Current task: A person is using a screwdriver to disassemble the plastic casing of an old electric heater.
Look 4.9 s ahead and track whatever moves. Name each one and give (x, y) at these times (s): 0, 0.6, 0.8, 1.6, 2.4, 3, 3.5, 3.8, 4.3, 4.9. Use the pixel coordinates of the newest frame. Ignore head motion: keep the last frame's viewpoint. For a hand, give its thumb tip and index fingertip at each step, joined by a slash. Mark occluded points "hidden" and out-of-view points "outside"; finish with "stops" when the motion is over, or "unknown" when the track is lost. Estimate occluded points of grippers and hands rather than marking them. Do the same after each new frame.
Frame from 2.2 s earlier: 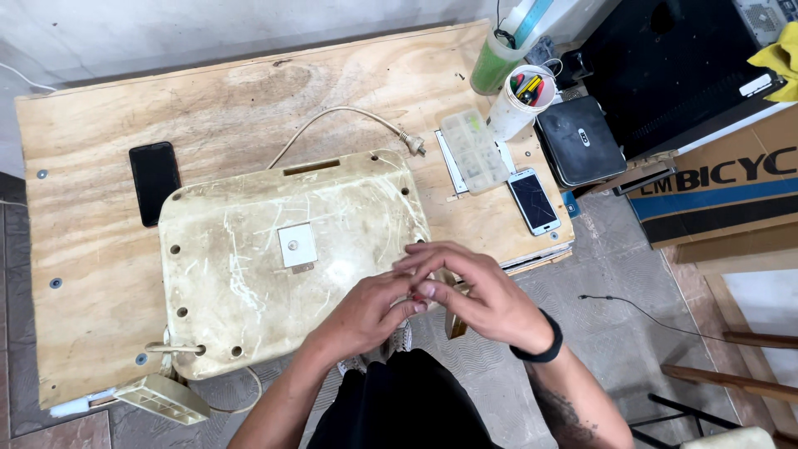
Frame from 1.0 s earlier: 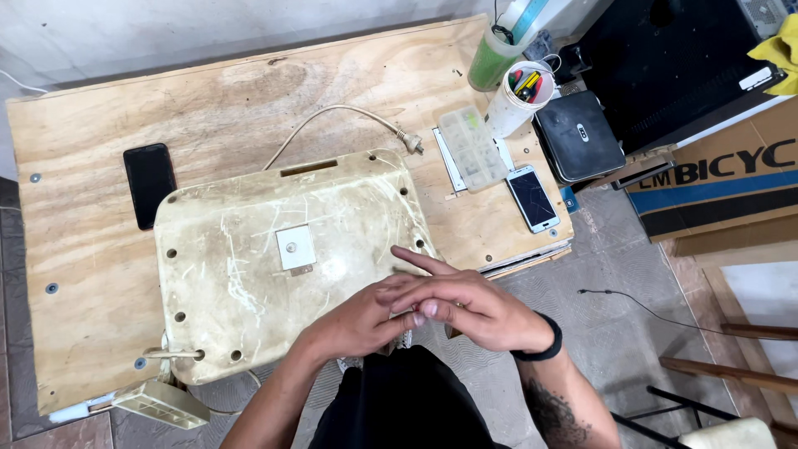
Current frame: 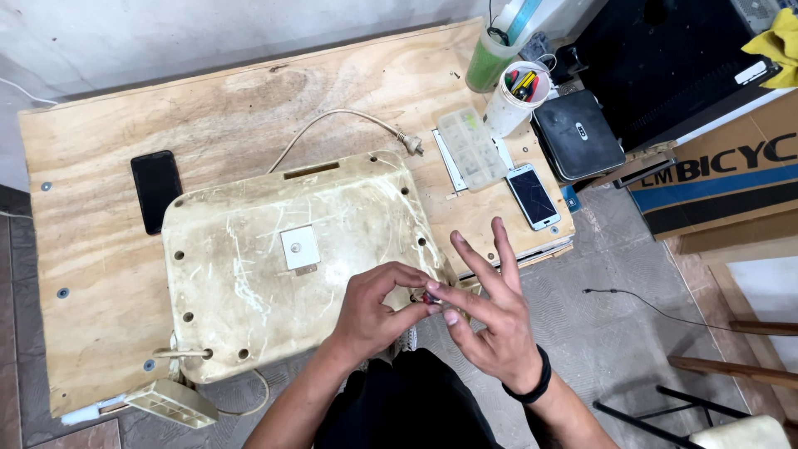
red-handled screwdriver: (429, 298) hidden hidden hidden (442, 283) (509, 269) (454, 260) (427, 273) (426, 271) (512, 303)
left hand: (439, 306)/(425, 287) (415, 290)/(440, 282) (417, 298)/(428, 304) (438, 306)/(430, 255) (403, 313)/(393, 283) (400, 312)/(389, 283) (399, 311)/(389, 282) (400, 312)/(389, 282) (401, 313)/(389, 282) (409, 313)/(396, 278)
right hand: (447, 309)/(426, 287) (436, 296)/(419, 289) (439, 299)/(413, 308) (441, 289)/(428, 295) (447, 298)/(433, 294) (583, 248)/(541, 255) (503, 277)/(493, 255) (447, 297)/(434, 283) (457, 301)/(440, 284) (576, 328)/(549, 296)

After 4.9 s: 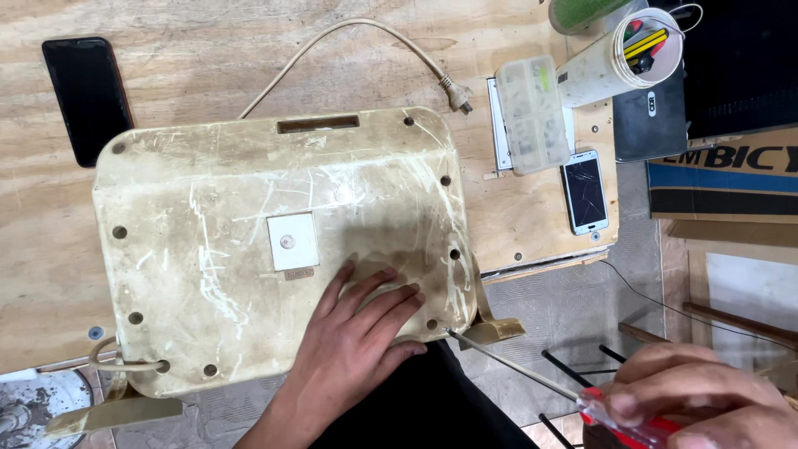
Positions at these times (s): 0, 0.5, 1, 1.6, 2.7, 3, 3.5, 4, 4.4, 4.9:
red-handled screwdriver: (586, 403) (734, 377) (552, 350) (606, 399) (560, 147) (553, 153) (583, 157) (585, 220) (485, 263) (481, 287)
small metal screw: hidden (455, 321) (487, 330) (572, 354) (545, 136) (534, 149) hidden hidden hidden hidden
left hand: (431, 345)/(422, 298) (458, 322)/(453, 317) (490, 320)/(480, 321) (467, 339)/(462, 332) (369, 277)/(360, 274) (367, 272)/(358, 270) (373, 277)/(363, 274) (396, 325)/(378, 297) (506, 378)/(497, 356) (498, 373)/(465, 350)
right hand: outside/(655, 430) outside (498, 350)/(514, 324) (556, 367)/(568, 364) (553, 144)/(545, 137) (535, 154)/(537, 151) (564, 159)/(564, 147) (565, 212)/(549, 207) (467, 271)/(451, 252) (459, 293)/(451, 277)

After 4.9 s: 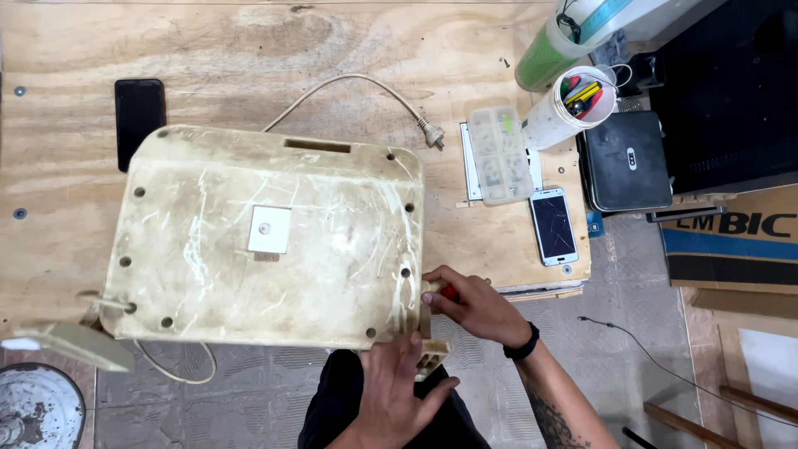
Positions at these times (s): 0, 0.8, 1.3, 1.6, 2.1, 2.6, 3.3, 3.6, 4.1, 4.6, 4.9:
beige plastic electric heater: (268, 238) (285, 244) (276, 223) (264, 223) (268, 217) (280, 215) (290, 220) (289, 219) (273, 220) (252, 228) (236, 223)
red-handled screwdriver: (446, 293) (439, 323) (482, 297) (439, 304) (475, 375) (524, 334) (483, 299) (479, 265) (480, 217) (457, 192) (365, 248)
left hand: (458, 378)/(416, 338) (243, 422)/(234, 429) (216, 390)/(212, 391) (212, 393)/(201, 387) (196, 392)/(191, 382) (194, 391)/(191, 383) (194, 385)/(191, 381) (193, 388)/(187, 383) (176, 384)/(184, 382) (183, 385)/(189, 386) (188, 381)/(188, 380)
right hand: (424, 296)/(421, 284) (420, 327)/(427, 304) (476, 292)/(478, 268) (462, 325)/(471, 279) (546, 429)/(520, 416) (597, 347)/(578, 367) (555, 293)/(541, 321) (541, 253)/(537, 280) (524, 195)/(534, 220) (498, 168)/(515, 189) (402, 218)/(423, 240)

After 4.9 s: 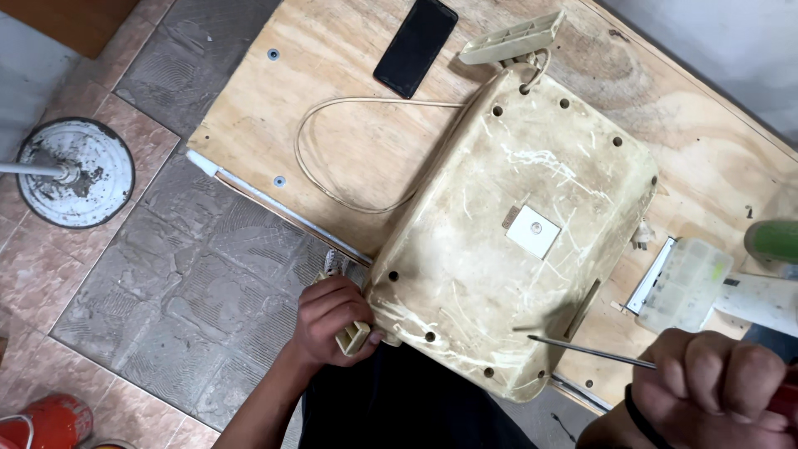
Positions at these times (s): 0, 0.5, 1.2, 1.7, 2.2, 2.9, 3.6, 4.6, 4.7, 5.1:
beige plastic electric heater: (515, 234) (516, 221) (533, 214) (526, 212) (528, 211) (526, 222) (517, 227) (526, 233) (524, 226) (527, 223)
red-handled screwdriver: (661, 367) (555, 389) (537, 412) (503, 386) (474, 375) (457, 381) (464, 393) (460, 373) (465, 366) (452, 366)
left hand: (384, 332)/(368, 322) (381, 365)/(382, 317) (389, 369)/(426, 307) (376, 368)/(423, 309) (384, 361)/(423, 307) (393, 363)/(423, 312) (371, 396)/(418, 332) (386, 320)/(386, 314) stops
right hand: (776, 400)/(767, 426) (674, 443)/outside outside outside/(508, 434) (497, 409)/(458, 392) (463, 405)/(441, 386) (485, 399)/(449, 401) (477, 361)/(450, 394) (474, 359)/(450, 394) (444, 372)/(440, 376)

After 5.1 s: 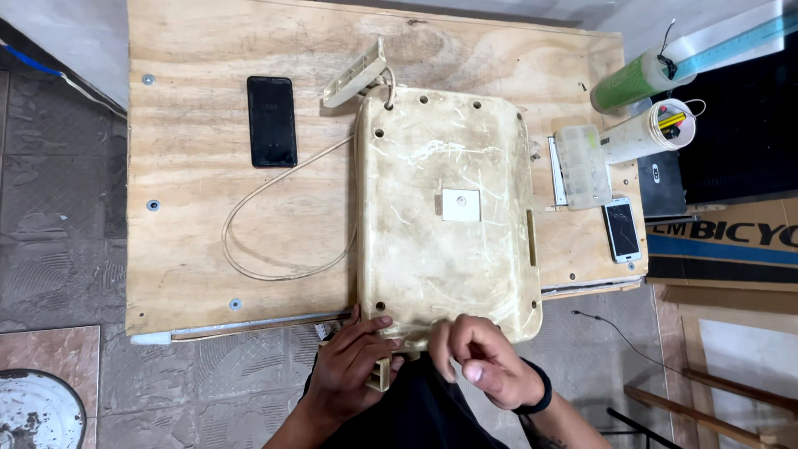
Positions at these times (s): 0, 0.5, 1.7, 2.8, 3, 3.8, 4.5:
beige plastic electric heater: (448, 216) (448, 218) (453, 223) (461, 227) (459, 225) stops
right hand: (466, 370)/(467, 373) (497, 339)/(480, 379) (467, 362)/(463, 360) (473, 365)/(460, 366) (487, 344)/(471, 383) (480, 340)/(473, 378) (469, 348)/(469, 377)

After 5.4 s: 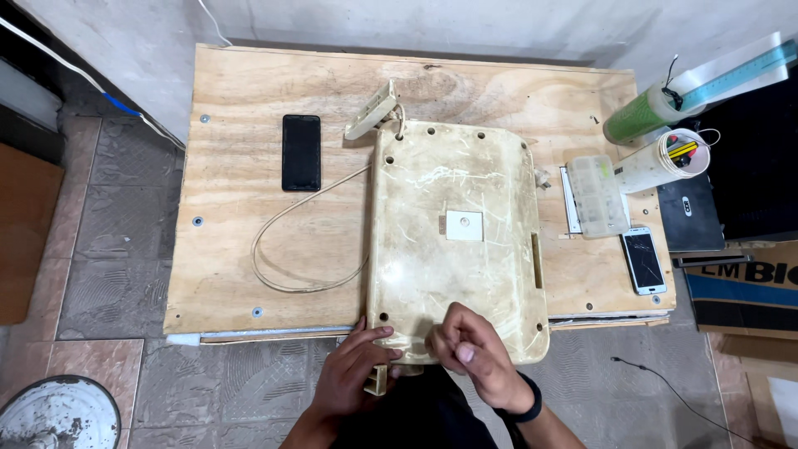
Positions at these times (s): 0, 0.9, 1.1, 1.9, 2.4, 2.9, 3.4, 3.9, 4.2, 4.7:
red-handled screwdriver: (456, 349) (460, 357) (463, 359) (459, 364) (459, 357) (461, 349) (467, 360) (477, 362) (474, 364) (472, 377)
black smartphone: (301, 152) (303, 147) (303, 146) (300, 151) (303, 148) (289, 155) outside hidden hidden hidden
left hand: (398, 365)/(396, 357) (332, 169)/(279, 131) (324, 169)/(275, 129) (284, 222)/(277, 212) (326, 167)/(273, 133) (301, 187)/(287, 172) outside/(277, 430) outside/(317, 435) (331, 418)/(330, 407) (413, 399)/(396, 356)
right hand: (454, 352)/(456, 358) (456, 356)/(451, 362) (454, 364)/(460, 359) (454, 349)/(463, 388) (450, 352)/(453, 368) (453, 347)/(448, 366) (460, 357)/(459, 375) (469, 360)/(466, 375) (468, 365)/(463, 381) (473, 351)/(469, 387)

